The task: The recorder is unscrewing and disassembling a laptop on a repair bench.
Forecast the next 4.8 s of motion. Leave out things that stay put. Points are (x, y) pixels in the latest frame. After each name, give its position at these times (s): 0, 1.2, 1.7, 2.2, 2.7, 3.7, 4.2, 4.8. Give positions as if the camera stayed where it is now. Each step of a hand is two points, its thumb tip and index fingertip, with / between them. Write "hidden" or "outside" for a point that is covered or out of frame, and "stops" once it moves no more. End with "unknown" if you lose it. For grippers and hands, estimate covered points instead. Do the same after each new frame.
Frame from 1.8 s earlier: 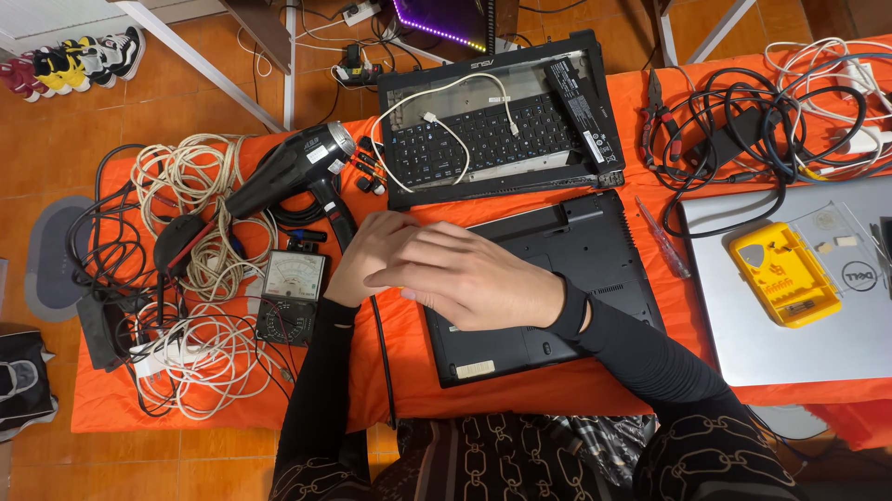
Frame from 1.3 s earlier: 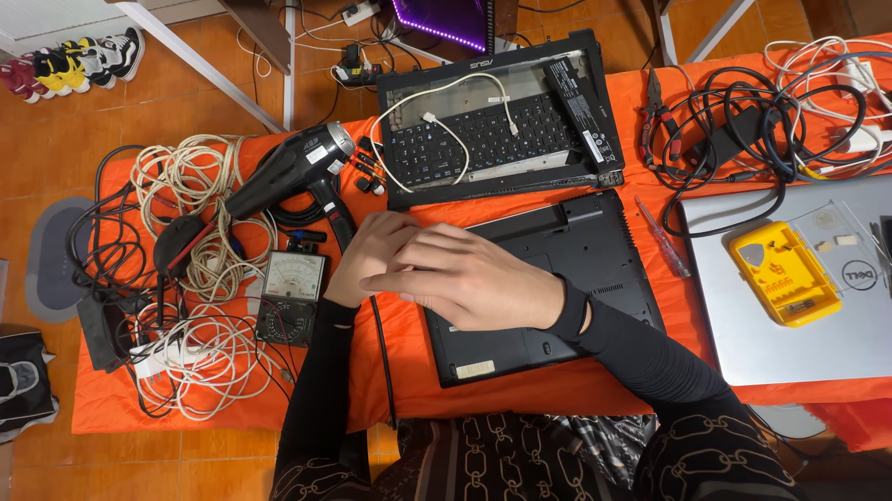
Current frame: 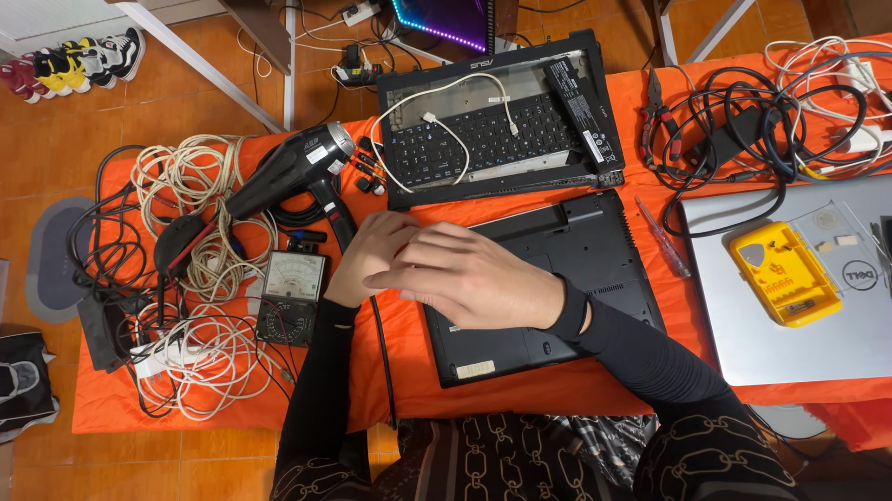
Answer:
left hand: (421, 254)/(422, 237) (421, 256)/(422, 237) (421, 256)/(421, 237) (422, 255)/(422, 237) (421, 255)/(421, 238) (421, 255)/(421, 237) (422, 254)/(423, 235) (509, 302)/(508, 290)

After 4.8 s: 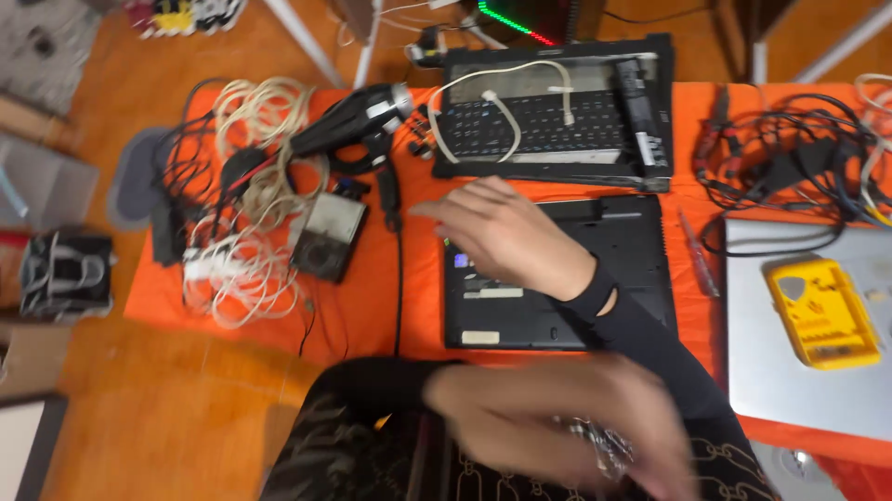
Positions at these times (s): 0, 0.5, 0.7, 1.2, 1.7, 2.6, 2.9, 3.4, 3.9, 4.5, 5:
yellow and red screwdriver: hidden hidden hidden hidden (455, 228) (484, 238) (483, 238) hidden hidden hidden hidden
left hand: (536, 271)/(538, 261) (494, 320)/(495, 315) (501, 335)/(502, 330) (592, 374)/(591, 367) (649, 481)/(643, 467) (482, 213)/(478, 210) (484, 212)/(483, 209) (492, 227)/(491, 215) stops
right hand: (442, 237)/(420, 208) (440, 237)/(420, 212) (428, 236)/(408, 211) (428, 244)/(409, 218) (452, 238)/(437, 208) (479, 259)/(466, 234) (481, 251)/(464, 232) (477, 260)/(457, 245) stops

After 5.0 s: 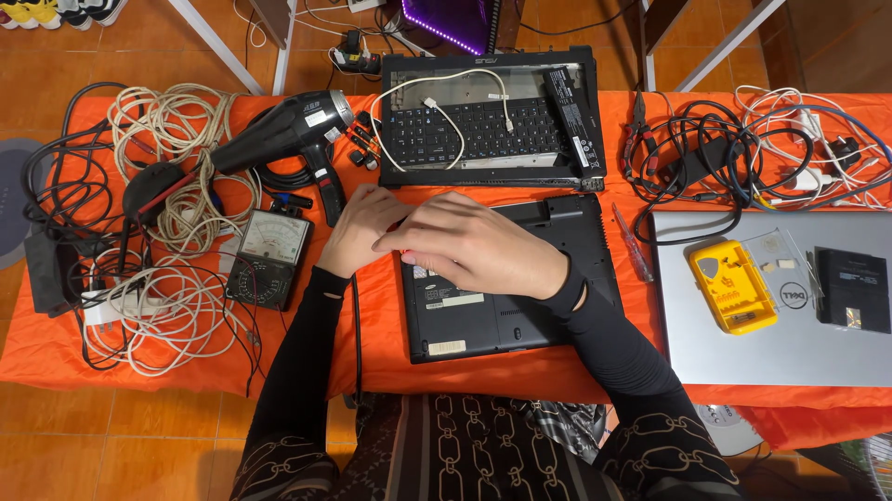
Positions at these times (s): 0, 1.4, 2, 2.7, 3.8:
right hand: (408, 267)/(382, 248) (411, 260)/(376, 236) (412, 260)/(379, 235) (413, 248)/(392, 233) (415, 250)/(385, 235)

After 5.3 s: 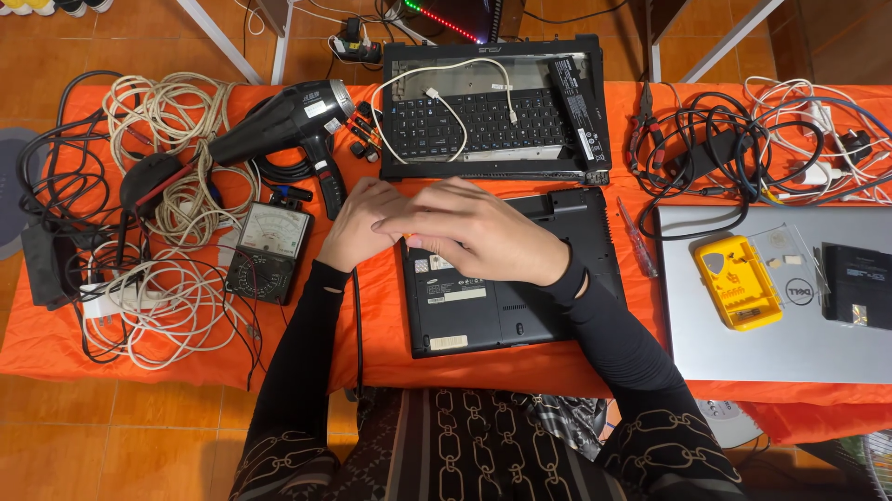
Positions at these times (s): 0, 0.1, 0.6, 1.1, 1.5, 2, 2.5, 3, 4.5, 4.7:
yellow and red screwdriver: (407, 237) (408, 236) (408, 236) (408, 237) (409, 237) (407, 222) (399, 228) (404, 225) (520, 186) (611, 167)
left hand: (406, 217)/(407, 213) (405, 219)/(406, 212) (409, 218)/(407, 214) (408, 217)/(406, 213) (412, 218)/(407, 214) (425, 228)/(411, 212) (424, 230)/(417, 220) (428, 228)/(413, 224) stops
right hand: (413, 249)/(383, 231) (411, 251)/(384, 231) (412, 247)/(385, 229) (413, 247)/(386, 231) (413, 246)/(386, 231) (404, 238)/(382, 210) (402, 225)/(389, 205) (410, 220)/(397, 200) (534, 179)/(544, 147) (632, 157)/(650, 127)

